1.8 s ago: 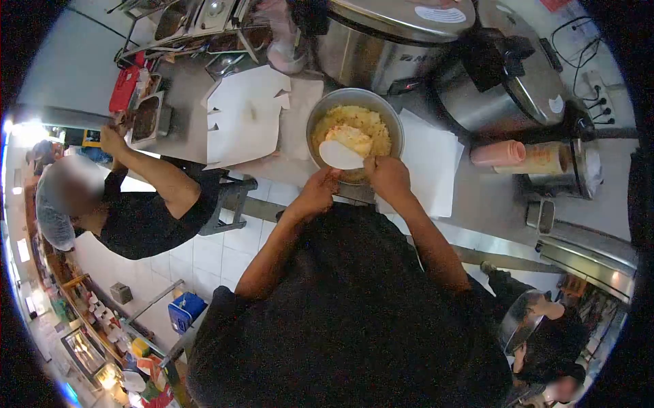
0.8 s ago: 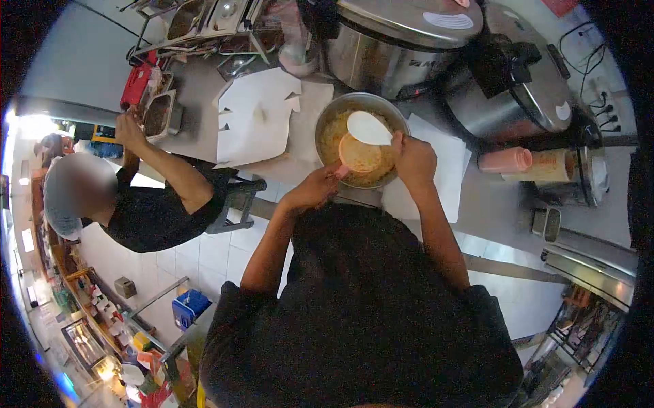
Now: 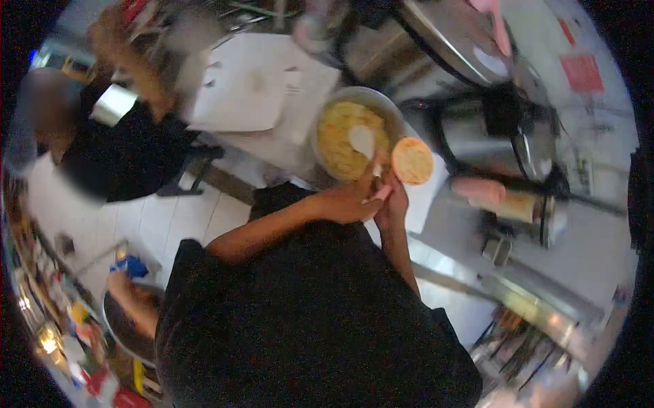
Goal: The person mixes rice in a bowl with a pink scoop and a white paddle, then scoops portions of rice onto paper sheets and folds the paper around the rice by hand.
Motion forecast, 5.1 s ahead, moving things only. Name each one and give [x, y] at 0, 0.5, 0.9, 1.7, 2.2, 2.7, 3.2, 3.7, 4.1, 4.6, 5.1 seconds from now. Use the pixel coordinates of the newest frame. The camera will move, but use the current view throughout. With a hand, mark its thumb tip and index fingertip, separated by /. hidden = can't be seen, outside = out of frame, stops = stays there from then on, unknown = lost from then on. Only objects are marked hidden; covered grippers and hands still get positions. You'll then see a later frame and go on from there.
pink scoop: [409, 165] [406, 192] [401, 182] [369, 141] stops
left hand: [382, 203]/[379, 171] [374, 219]/[379, 211] [369, 214]/[372, 203] [390, 209]/[392, 198] [399, 199]/[399, 189] [395, 220]/[407, 212] [396, 212]/[409, 203] [378, 203]/[384, 194] [381, 197]/[384, 192] [395, 182]/[398, 176] [404, 198]/[406, 181]
right hand: [393, 175]/[385, 165] [419, 204]/[430, 193] [419, 200]/[430, 186] [415, 225]/[419, 218] [422, 215]/[424, 211] [425, 182]/[434, 175] [433, 210]/[436, 206] [410, 217]/[410, 210] [413, 215]/[411, 205] [419, 194]/[430, 187] [409, 200]/[410, 200]

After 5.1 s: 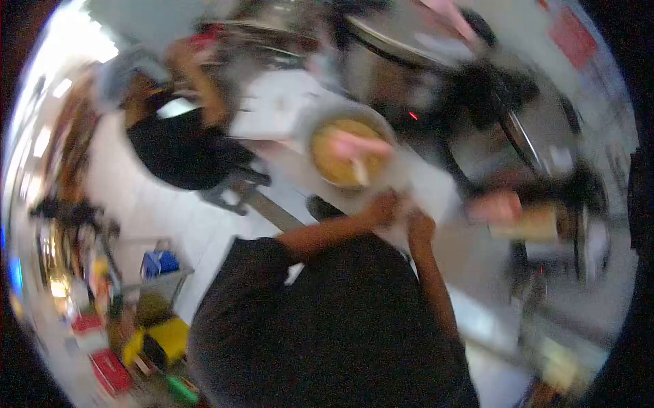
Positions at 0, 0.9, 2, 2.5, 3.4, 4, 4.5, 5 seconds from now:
pink scoop: [354, 146] [354, 146] [340, 141] [343, 140] [366, 141] [334, 139] [338, 153] [341, 159]
white rice paddle: [360, 170] [360, 170] [360, 170] [360, 170] [360, 170] [350, 154] [340, 142] [334, 146]
white paper rice wrapper: [406, 206] [465, 233] [465, 253] stops
left hand: [399, 210]/[400, 191] [440, 265]/[463, 223] [299, 116]/[299, 110] [320, 109]/[325, 106] [322, 149]/[323, 149] [306, 154]/[307, 143] [309, 159]/[314, 162] [309, 165]/[321, 161]
right hand: [409, 216]/[412, 217] [452, 219]/[461, 218] [355, 130]/[358, 121] [347, 140]/[351, 139] [361, 148]/[355, 154] [350, 158]/[355, 151] [358, 165]/[354, 146] [346, 165]/[343, 150]

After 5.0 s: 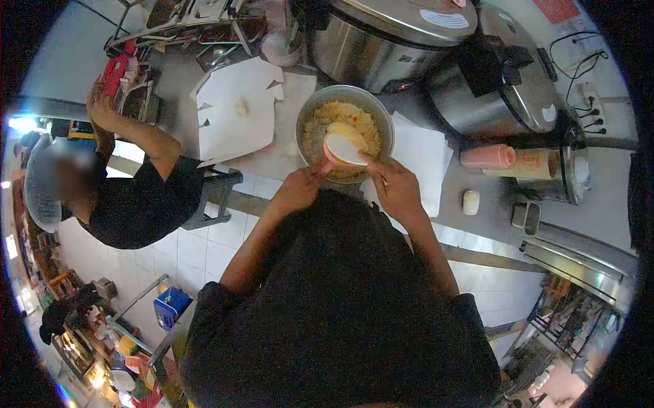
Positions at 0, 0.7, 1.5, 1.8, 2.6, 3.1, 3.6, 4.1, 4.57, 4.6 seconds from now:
pink scoop: [340, 151] [339, 144] [330, 144] [319, 146] [421, 166] [381, 130] [328, 130] stops
white rice paddle: [347, 151] [349, 152] [342, 147] [360, 136] [339, 159] stops
white paper rice wrapper: [414, 163] [414, 163] [414, 163] [414, 163] [414, 163] [414, 163] [411, 175] [414, 177] [411, 172] [412, 172]
left hand: [319, 174]/[326, 163] [323, 167]/[324, 159] [319, 173]/[318, 159] [312, 176]/[315, 165] [392, 210]/[401, 195] [383, 202]/[384, 193] [399, 197]/[401, 191] [398, 198]/[401, 191] [409, 189]/[413, 180] [410, 197]/[415, 188]
right hand: [373, 173]/[363, 156] [373, 171]/[366, 159] [361, 165]/[353, 152] [372, 147]/[373, 142] [434, 183]/[444, 163] [435, 163]/[440, 146] [425, 211]/[430, 196] [434, 218]/[435, 215] [437, 172]/[444, 164] [437, 170]/[445, 161]

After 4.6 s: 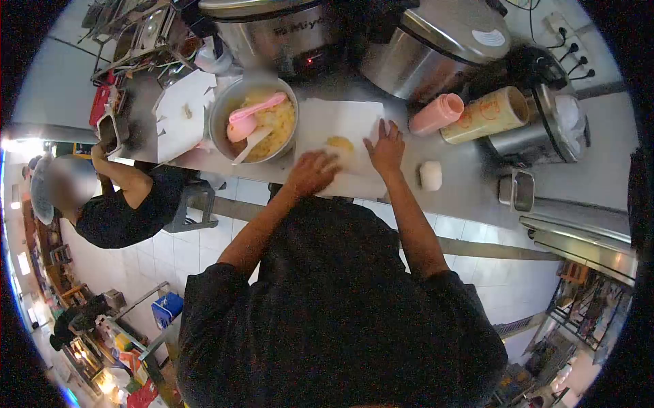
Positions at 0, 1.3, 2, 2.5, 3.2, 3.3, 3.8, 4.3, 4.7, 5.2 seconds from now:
white paper rice wrapper: [343, 148] [344, 160] [347, 148] [350, 149] [357, 149] [375, 150] [387, 173] [403, 168] [410, 173] [410, 173]
left hand: [331, 171]/[336, 160] [327, 170]/[331, 150] [332, 135]/[334, 128] [331, 157]/[331, 136] [355, 170]/[356, 141] [372, 180]/[376, 151] [374, 199]/[380, 163] [304, 155]/[304, 143] [209, 132]/[202, 128] [213, 106]/[217, 102]
right hand: [371, 140]/[379, 129] [356, 177]/[359, 168] [356, 156]/[365, 148] [360, 156]/[365, 153] [350, 159]/[376, 141] [359, 155]/[392, 135] [372, 183]/[393, 151] [388, 165]/[414, 156] [353, 150]/[374, 121] [256, 115]/[254, 106]

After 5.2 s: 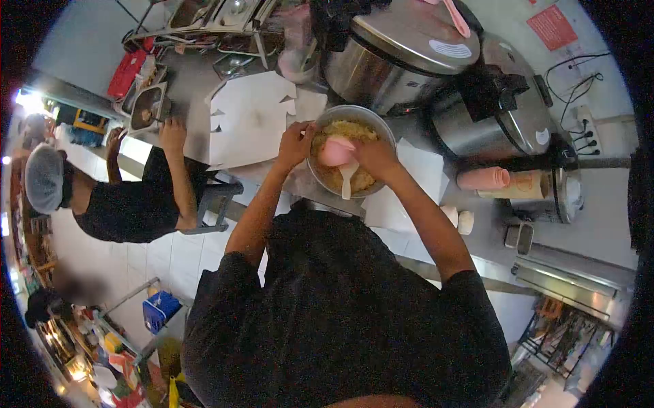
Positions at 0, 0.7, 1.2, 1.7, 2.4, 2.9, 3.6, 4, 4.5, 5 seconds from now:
pink scoop: [337, 150] [354, 125] [348, 131] [334, 163] [348, 143] [383, 143] [344, 147] [337, 145] [341, 154] [336, 151]
white rice paddle: [347, 175] [347, 175] [347, 175] [347, 175] [347, 175] [347, 175] [370, 164] [385, 157] [341, 171] [372, 154]
left hand: [314, 126]/[313, 121] [323, 119]/[325, 110] [320, 129]/[321, 109] [319, 114]/[322, 101] [292, 111]/[293, 111] [354, 176]/[356, 184] [319, 169]/[324, 156] [311, 170]/[317, 157] [317, 167]/[323, 162] [311, 162]/[319, 157]
right hand: [357, 150]/[352, 138] [360, 139]/[363, 135] [360, 143]/[365, 130] [346, 166]/[355, 165] [368, 150]/[361, 163] [369, 160]/[354, 160] [366, 166]/[369, 154] [396, 176]/[402, 176] [361, 173]/[365, 188] [389, 161]/[393, 177]

